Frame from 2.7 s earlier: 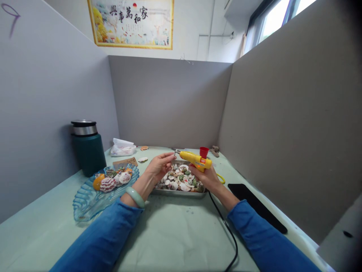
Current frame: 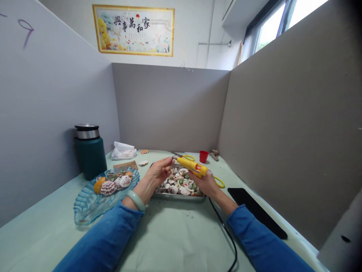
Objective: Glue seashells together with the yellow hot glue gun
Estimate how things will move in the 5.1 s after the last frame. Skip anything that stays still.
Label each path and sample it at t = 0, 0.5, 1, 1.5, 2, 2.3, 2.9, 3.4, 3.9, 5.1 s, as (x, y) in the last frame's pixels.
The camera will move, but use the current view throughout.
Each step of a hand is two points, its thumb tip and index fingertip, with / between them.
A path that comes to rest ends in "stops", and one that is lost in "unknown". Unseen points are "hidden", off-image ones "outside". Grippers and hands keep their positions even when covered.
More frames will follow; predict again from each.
yellow hot glue gun: (195, 167) (195, 167) (195, 166) (196, 166) (196, 165) (195, 166) (189, 173) (183, 189) stops
small white and brown seashell: (173, 159) (172, 159) (173, 160) (174, 159) (174, 159) (174, 159) (170, 159) (174, 161) (175, 164) (183, 165)
left hand: (173, 158)/(173, 158) (173, 158)/(172, 159) (174, 159)/(174, 160) (175, 160)/(174, 159) (175, 160)/(173, 158) (175, 160)/(173, 158) (171, 161)/(169, 160) (173, 162)/(172, 161) (176, 164)/(175, 163) (183, 167)/(183, 167)
right hand: (188, 172)/(189, 172) (189, 172)/(190, 173) (190, 171)/(190, 172) (191, 171)/(191, 172) (191, 171)/(192, 171) (191, 171)/(192, 172) (187, 179)/(190, 175) (193, 177)/(191, 179) (190, 174)/(188, 175) (190, 166)/(188, 168)

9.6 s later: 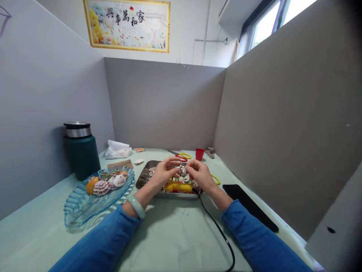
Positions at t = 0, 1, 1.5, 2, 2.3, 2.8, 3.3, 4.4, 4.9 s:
small white and brown seashell: (181, 168) (181, 168) (180, 169) (180, 167) (179, 167) (170, 164) hidden hidden hidden
small pale seashell: (182, 168) (182, 168) (181, 170) (181, 168) (180, 168) (171, 165) hidden hidden hidden
left hand: (182, 169)/(181, 161) (182, 167)/(182, 169) (182, 168)/(178, 167) (181, 168)/(179, 166) (182, 170)/(178, 167) (171, 166)/(169, 161) (130, 171)/(128, 172) (128, 173)/(128, 171) (133, 171)/(127, 171)
right hand: (186, 167)/(188, 169) (183, 170)/(180, 166) (182, 172)/(182, 167) (185, 169)/(184, 172) (185, 168)/(184, 171) (184, 168)/(184, 172) (184, 170)/(184, 174) (183, 173)/(184, 179) (183, 174)/(185, 179)

